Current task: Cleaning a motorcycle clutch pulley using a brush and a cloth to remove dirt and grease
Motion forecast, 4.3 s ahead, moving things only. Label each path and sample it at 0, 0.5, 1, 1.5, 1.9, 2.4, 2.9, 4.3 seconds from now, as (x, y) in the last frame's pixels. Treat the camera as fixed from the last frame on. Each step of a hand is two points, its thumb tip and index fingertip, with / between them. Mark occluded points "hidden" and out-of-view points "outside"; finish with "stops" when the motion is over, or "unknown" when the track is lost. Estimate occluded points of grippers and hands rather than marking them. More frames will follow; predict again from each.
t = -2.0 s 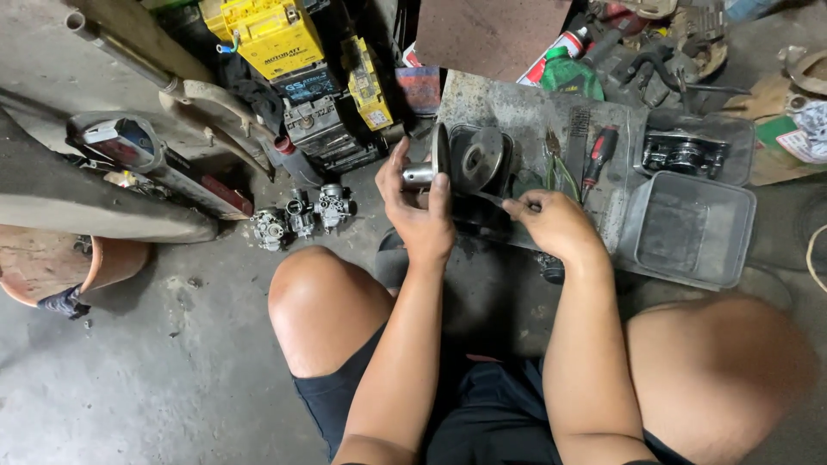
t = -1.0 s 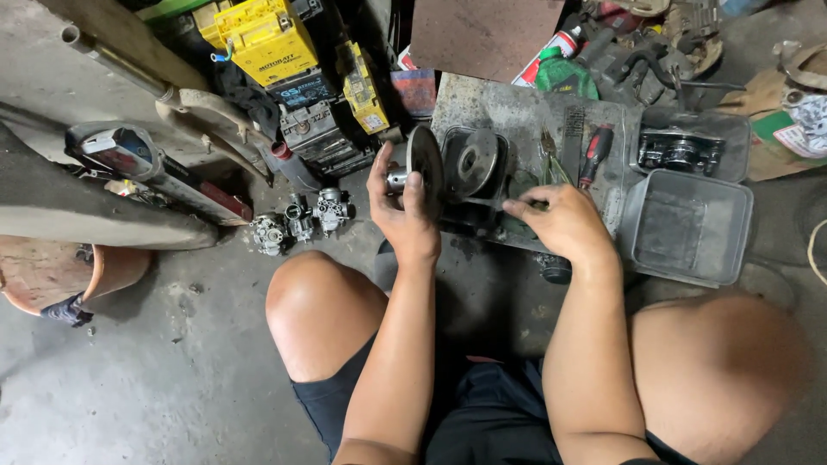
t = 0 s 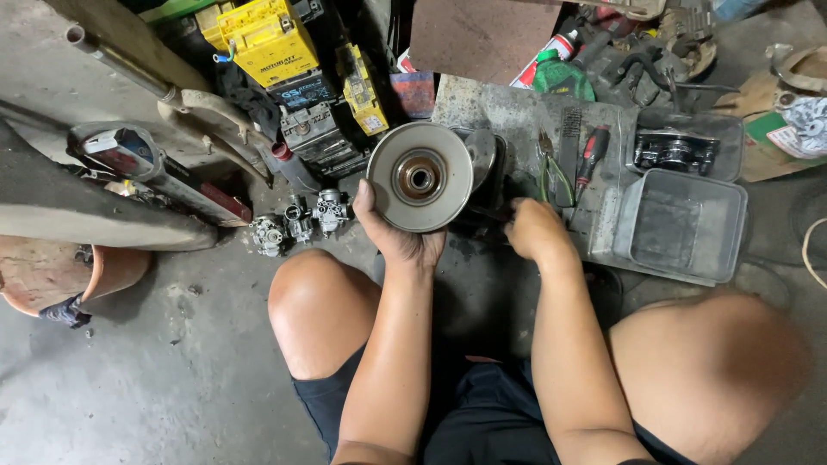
metal clutch pulley with shaft: (420, 178) (423, 175) (437, 172) (448, 174) (470, 176) (493, 178) (516, 179) (535, 176)
small cleaning brush: (488, 214) (512, 228) (512, 228) (512, 228) (512, 228) (512, 228) (512, 228) hidden
dark green cloth: (519, 187) (519, 187) (530, 200) (560, 174) (600, 155) (613, 159) (600, 165) (574, 172)
left hand: (359, 186)/(384, 163) (363, 178)/(389, 159) (381, 170)/(405, 155) (395, 167)/(419, 153) (429, 160)/(449, 155) (459, 162)/(469, 146) (513, 173)/(470, 140) (528, 183)/(482, 139)
right hand: (512, 223)/(517, 208) (535, 209)/(543, 212) (544, 215)/(548, 210) (597, 163)/(597, 162) (609, 158)/(649, 139) (619, 169)/(659, 136) (601, 178)/(635, 143) (553, 200)/(549, 173)

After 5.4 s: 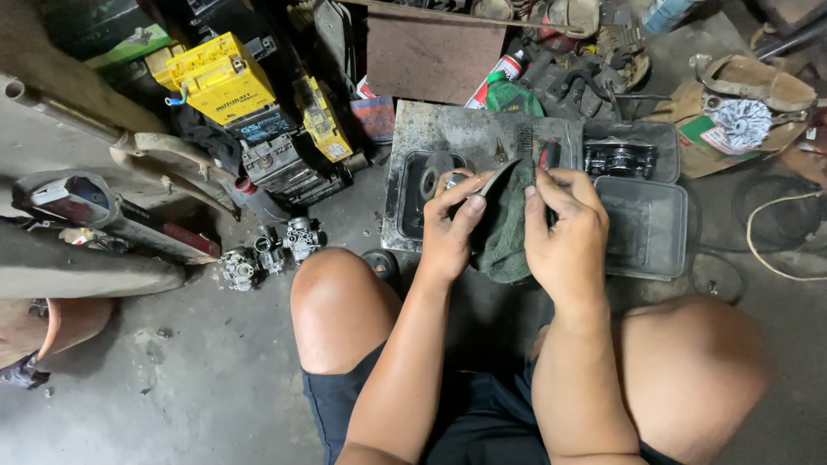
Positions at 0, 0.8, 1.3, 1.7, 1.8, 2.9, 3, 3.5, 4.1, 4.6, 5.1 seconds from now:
metal clutch pulley with shaft: (486, 189) (474, 197) (460, 189) (455, 195) (463, 196) (466, 197) (460, 195) (463, 204) (471, 205) (480, 182) (429, 195)
dark green cloth: (508, 226) (503, 253) (490, 168) (490, 193) (509, 184) (495, 230) (490, 246) (524, 218) (523, 235) (526, 176) (469, 188)
left hand: (486, 203)/(489, 176) (445, 195)/(422, 157) (452, 195)/(438, 158) (416, 189)/(410, 165) (419, 189)/(416, 165) (429, 188)/(415, 165) (425, 185)/(409, 164) (403, 190)/(427, 161) (407, 182)/(440, 144) (457, 166)/(439, 178) (390, 185)/(419, 166)
right hand: (533, 190)/(530, 167) (499, 225)/(499, 214) (475, 215)/(469, 187) (483, 235)/(470, 221) (499, 217)/(487, 199) (495, 213)/(493, 200) (487, 225)/(485, 215) (539, 196)/(533, 181) (519, 210)/(524, 190) (522, 191)/(530, 165) (459, 220)/(456, 198)

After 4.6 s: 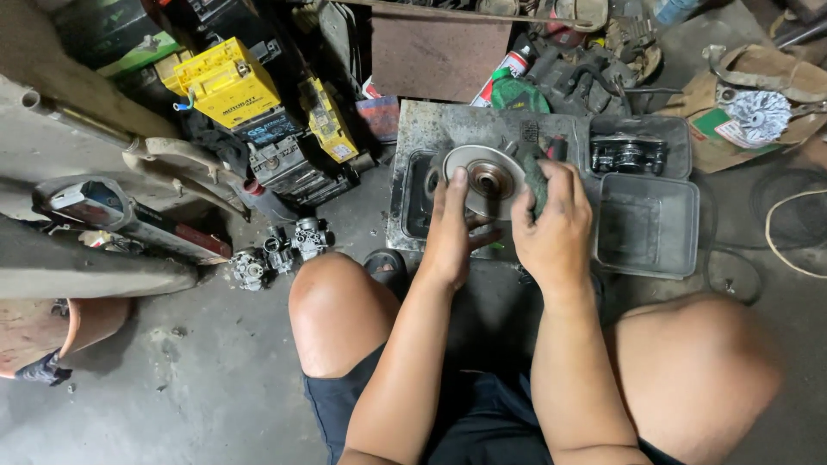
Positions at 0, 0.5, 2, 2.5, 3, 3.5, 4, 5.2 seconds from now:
metal clutch pulley with shaft: (485, 181) (433, 194) (482, 233) (483, 232) (500, 246) (476, 216) (472, 221) (500, 234)
dark green cloth: (531, 174) (472, 187) (505, 217) (503, 211) (528, 235) (580, 192) (514, 231) (533, 223)
left hand: (461, 164)/(444, 176) (394, 184)/(424, 165) (514, 289)/(485, 167) (510, 270)/(477, 175) (511, 308)/(498, 194) (494, 237)/(461, 160) (486, 229)/(467, 170) (533, 277)/(507, 178)
right hand: (527, 189)/(535, 163) (463, 219)/(460, 197) (500, 223)/(506, 198) (498, 218)/(497, 201) (528, 201)/(518, 204) (608, 188)/(613, 165) (505, 247)/(497, 209) (522, 202)/(523, 209)

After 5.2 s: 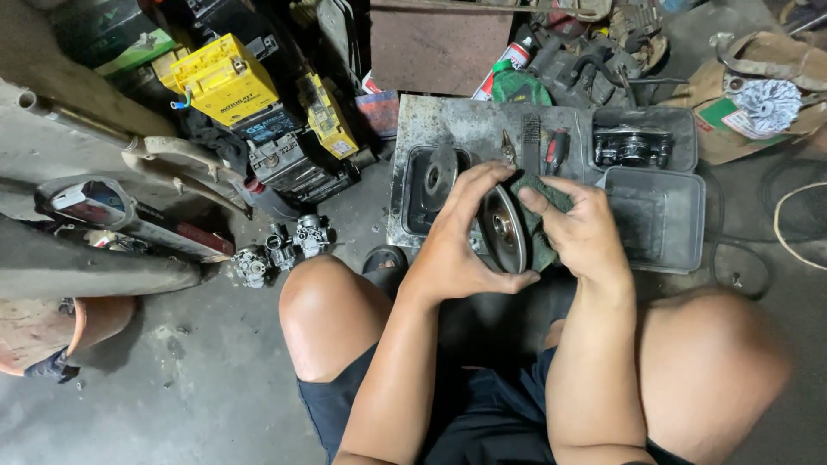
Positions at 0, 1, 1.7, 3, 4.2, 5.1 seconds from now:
metal clutch pulley with shaft: (503, 230) (478, 219) (487, 218) (456, 217) (437, 207) (453, 207)
dark green cloth: (538, 217) (537, 226) (534, 228) (559, 203) (519, 201) (545, 203)
left hand: (537, 273)/(510, 172) (490, 229)/(490, 168) (507, 268)/(486, 159) (424, 240)/(465, 142) (380, 216)/(452, 138) (409, 209)/(462, 142)
right hand: (527, 196)/(527, 203) (512, 243)/(518, 200) (531, 209)/(537, 190) (576, 180)/(585, 163) (535, 238)/(551, 199) (583, 213)/(587, 178)

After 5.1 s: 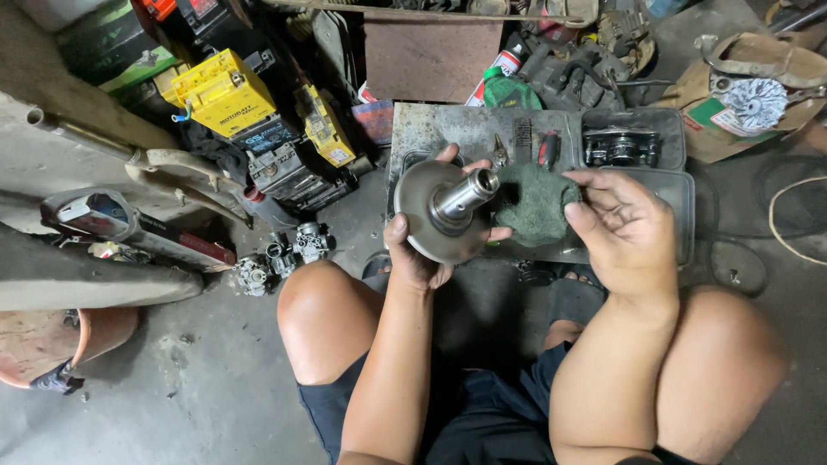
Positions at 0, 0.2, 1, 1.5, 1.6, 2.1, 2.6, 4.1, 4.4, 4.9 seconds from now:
metal clutch pulley with shaft: (446, 211) (450, 212) (471, 217) (470, 217) (470, 216) (486, 231) (492, 232) (509, 212) (502, 221) (524, 219)
dark green cloth: (536, 204) (543, 214) (549, 202) (572, 201) (575, 203) (535, 181) (548, 186) (571, 210) (568, 217) (557, 188)
left hand: (403, 213)/(454, 147) (408, 214)/(458, 149) (446, 222)/(481, 158) (443, 219)/(479, 157) (443, 217)/(482, 158) (440, 227)/(510, 179) (448, 229)/(517, 177) (510, 229)/(511, 160) (477, 185)/(515, 184) (547, 276)/(524, 162)
right hand: (573, 213)/(576, 179) (578, 198)/(586, 191) (580, 195)/(591, 170) (606, 177)/(607, 164) (610, 176)/(614, 162) (551, 193)/(564, 183) (535, 202)/(554, 182) (562, 227)/(595, 165) (556, 224)/(583, 189) (570, 208)/(592, 169)

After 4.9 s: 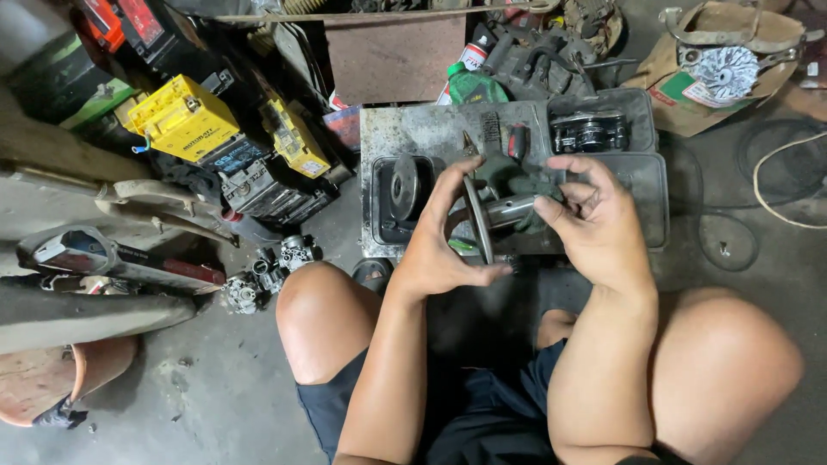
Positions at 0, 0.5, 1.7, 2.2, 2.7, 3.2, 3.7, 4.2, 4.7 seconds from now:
metal clutch pulley with shaft: (483, 218) (472, 211) (453, 227) (463, 249) (459, 248) (472, 270) (454, 233) (437, 214) (419, 209)
dark green cloth: (517, 183) (532, 184) (513, 206) (497, 220) (509, 217) (482, 232) (497, 209) (483, 231) (449, 235)
left hand: (511, 273)/(477, 162) (499, 260)/(452, 163) (435, 206)/(473, 177) (429, 201)/(495, 224) (425, 203)/(489, 223) (458, 213)/(490, 267) (412, 194)/(480, 206) (389, 189)/(442, 171) (369, 203)/(409, 171)
right hand: (531, 202)/(549, 161) (521, 188)/(541, 149) (516, 208)/(518, 175) (493, 226)/(495, 201) (494, 231)/(487, 197) (481, 243)/(486, 233) (504, 226)/(478, 191) (480, 239)/(464, 227) (449, 254)/(432, 248)

